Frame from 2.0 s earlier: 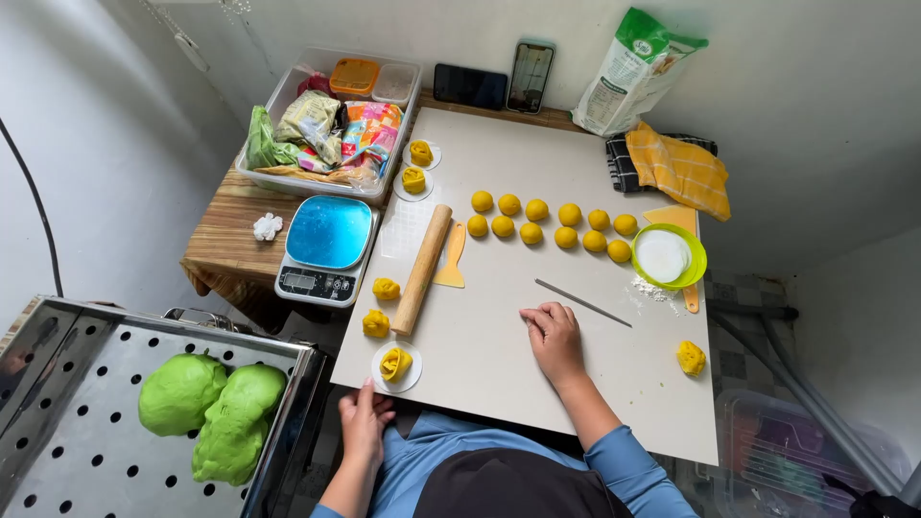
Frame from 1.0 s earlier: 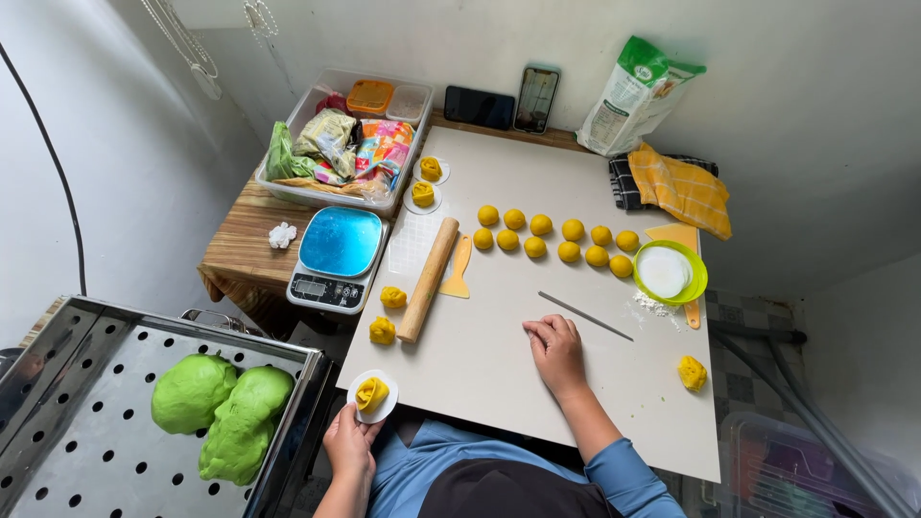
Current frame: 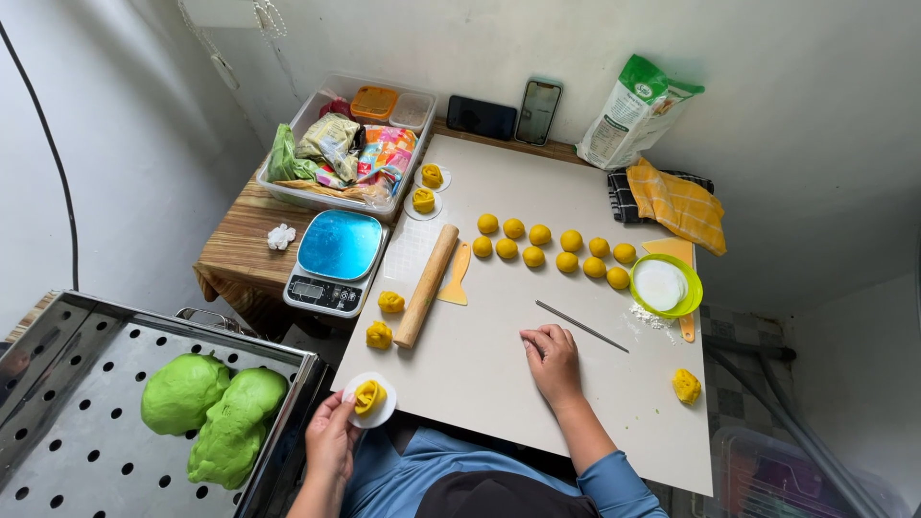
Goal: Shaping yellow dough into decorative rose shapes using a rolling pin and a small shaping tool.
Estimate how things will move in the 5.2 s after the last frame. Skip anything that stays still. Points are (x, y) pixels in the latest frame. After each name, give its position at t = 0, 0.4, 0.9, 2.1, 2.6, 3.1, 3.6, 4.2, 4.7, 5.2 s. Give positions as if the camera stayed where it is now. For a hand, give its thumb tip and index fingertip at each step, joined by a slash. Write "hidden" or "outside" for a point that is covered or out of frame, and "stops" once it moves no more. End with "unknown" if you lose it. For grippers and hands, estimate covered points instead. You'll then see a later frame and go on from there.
yellow dough rose on white paper liner: (368, 399) (407, 258) (414, 235) stops
yellow dough ball: (482, 248) (482, 248) (482, 248) (482, 248) (482, 248) (482, 248) (484, 245) (513, 311) (517, 315) (523, 324)
left hand: (351, 397)/(347, 391) (394, 253)/(383, 247) (397, 236)/(387, 222) (432, 254)/(418, 253) (431, 256)/(412, 246) (503, 315)/(496, 289) (484, 253)/(486, 240) (519, 324)/(513, 297) (524, 328)/(513, 306) (499, 314)/(483, 285)
right hand: (529, 343)/(523, 334) (529, 343)/(524, 337) (530, 340)/(524, 334) (530, 340)/(524, 335) (530, 340)/(524, 336) (529, 340)/(524, 336) (530, 340)/(524, 335) (532, 337)/(525, 332) (587, 334)/(590, 328) (598, 330)/(599, 326)

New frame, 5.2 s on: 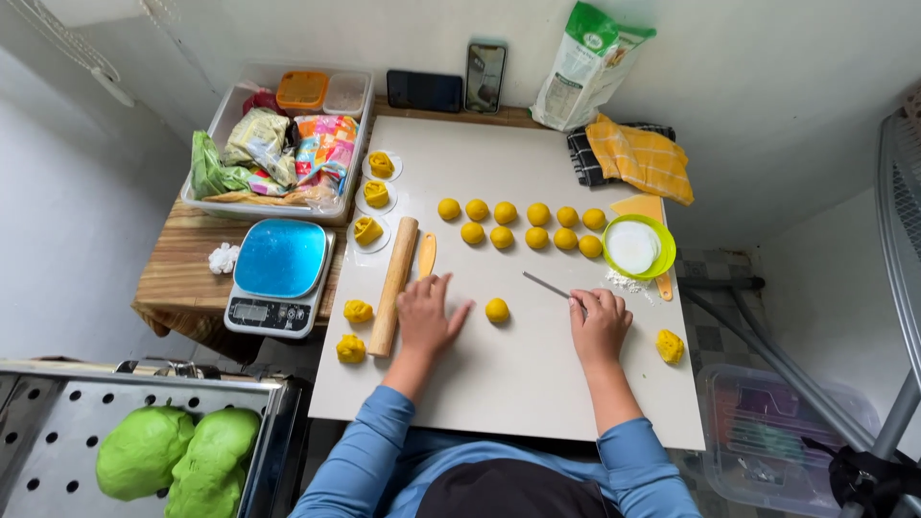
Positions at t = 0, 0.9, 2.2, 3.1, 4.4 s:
wooden rolling pin: (393, 286) (400, 279) (504, 315) (502, 302) (558, 293)
left hand: (470, 305)/(449, 276) (404, 304)/(387, 277) (490, 304)/(484, 287) (485, 280)/(476, 259) (506, 308)/(507, 303)
right hand: (574, 303)/(575, 298) (480, 322)/(489, 297) (523, 312)/(524, 288) (522, 286)/(523, 258) (575, 325)/(590, 303)

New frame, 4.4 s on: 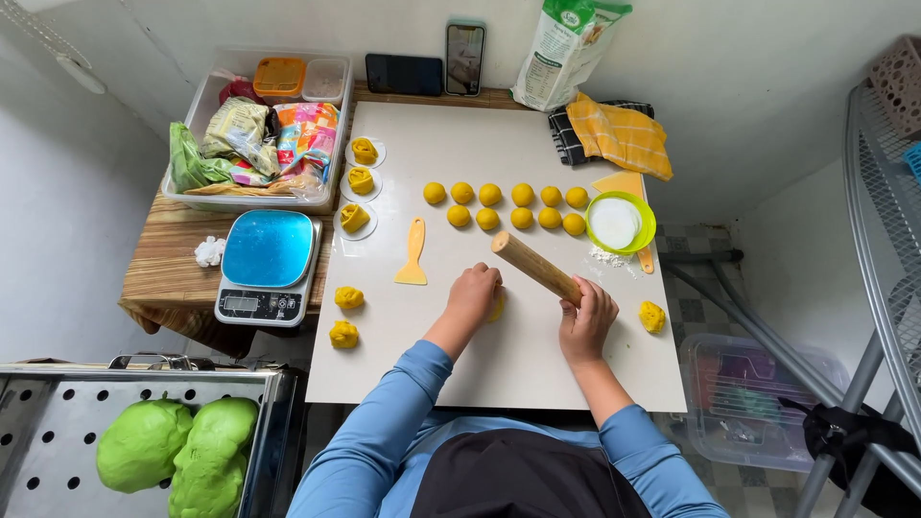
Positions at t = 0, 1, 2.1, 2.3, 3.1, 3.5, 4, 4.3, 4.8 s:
wooden rolling pin: (544, 270) (537, 275) (495, 300) (493, 301) (493, 288) (493, 309) (490, 301) (490, 290) (490, 292)
left hand: (494, 288)/(496, 283) (477, 306)/(469, 299) (466, 281)/(463, 255) (466, 283)/(460, 261) (469, 264)/(453, 229) (471, 298)/(455, 270) (469, 285)/(455, 257) (466, 265)/(451, 236) (467, 274)/(451, 248)
right hand: (561, 301)/(575, 278) (556, 303)/(571, 280) (517, 303)/(516, 286) (520, 291)/(522, 276) (522, 271)/(524, 239) (520, 307)/(526, 278) (520, 294)/(523, 267) (518, 270)/(520, 243) (519, 281)/(522, 254)

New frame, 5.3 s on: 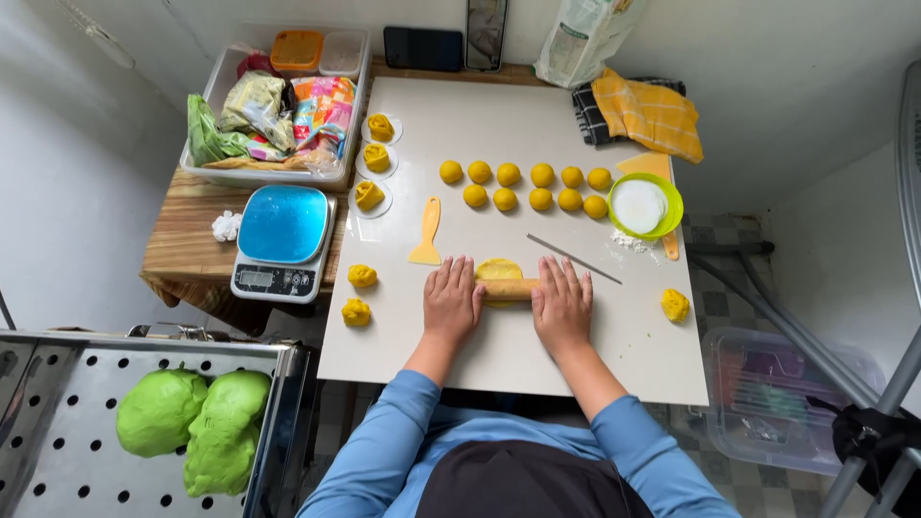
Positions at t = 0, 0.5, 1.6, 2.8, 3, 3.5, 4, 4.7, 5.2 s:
wooden rolling pin: (507, 289) (505, 275) (506, 293) (504, 274) (506, 283) (505, 287) (503, 271) (504, 278) (503, 280)
left hand: (484, 289)/(470, 262) (482, 254)/(469, 232) (482, 296)/(471, 270) (480, 257)/(468, 238) (480, 276)/(468, 253) (479, 282)/(468, 259) (475, 251)/(465, 233) (477, 269)/(470, 257) (478, 273)/(467, 276)
right hand: (535, 291)/(541, 262) (536, 261)/(538, 236) (534, 300)/(540, 272) (536, 266)/(539, 243) (536, 282)/(539, 255) (533, 285)/(539, 260) (535, 254)/(536, 232) (535, 270)/(536, 248) (533, 275)/(533, 269)

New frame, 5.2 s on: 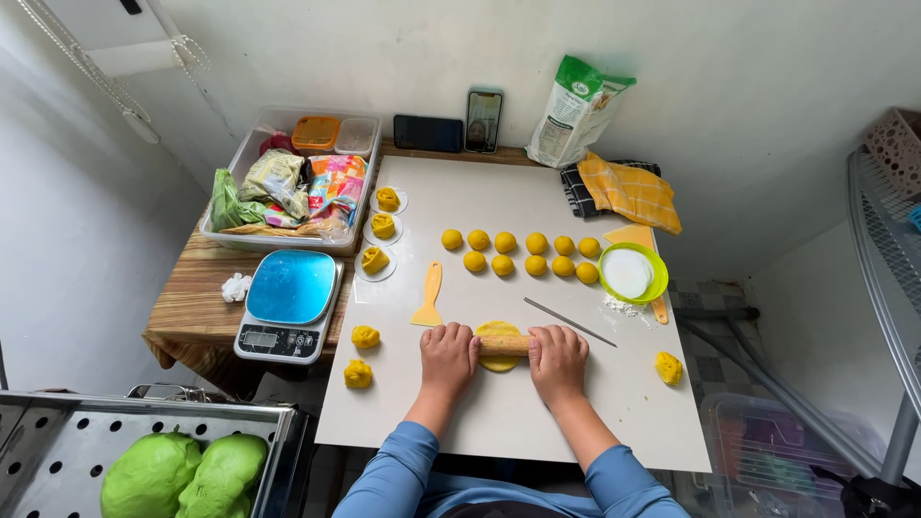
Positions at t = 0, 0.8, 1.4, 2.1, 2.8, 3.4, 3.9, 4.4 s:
left hand: (478, 338)/(467, 341) (478, 337)/(468, 341) (478, 338)/(467, 341) (478, 338)/(468, 340) (478, 338)/(469, 340) (478, 339)/(469, 340) (479, 342)/(469, 341) (479, 357)/(468, 343)

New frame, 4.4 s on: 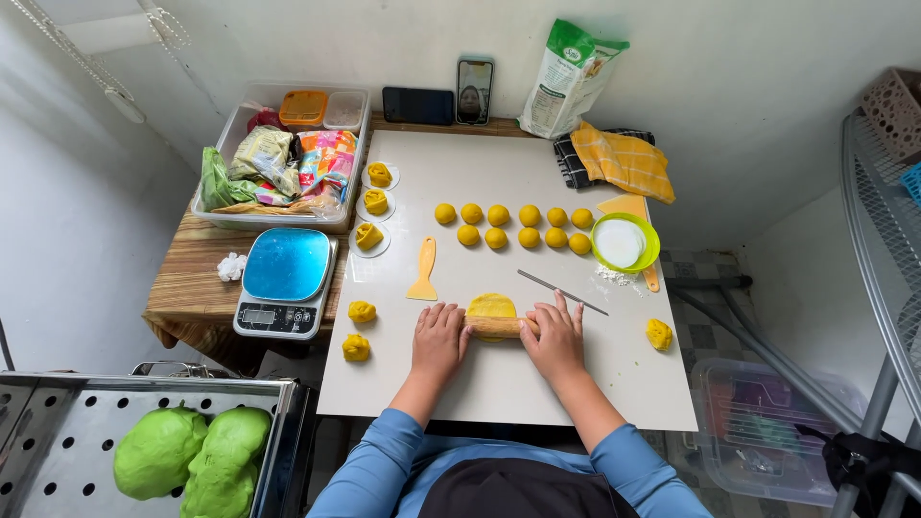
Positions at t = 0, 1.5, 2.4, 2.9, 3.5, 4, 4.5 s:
wooden rolling pin: (495, 327) (495, 309) (492, 304) (491, 302) (488, 326) (490, 302) (490, 305)
left hand: (473, 326)/(463, 313) (469, 289)/(453, 271) (467, 280)/(450, 259) (467, 276)/(444, 253) (467, 329)/(448, 300) (463, 278)/(443, 257) (462, 288)/(443, 265)
right hand: (522, 325)/(530, 319) (528, 293)/(526, 252) (524, 282)/(524, 246) (525, 278)/(528, 239) (518, 320)/(523, 289) (523, 278)/(523, 243) (520, 288)/(522, 254)

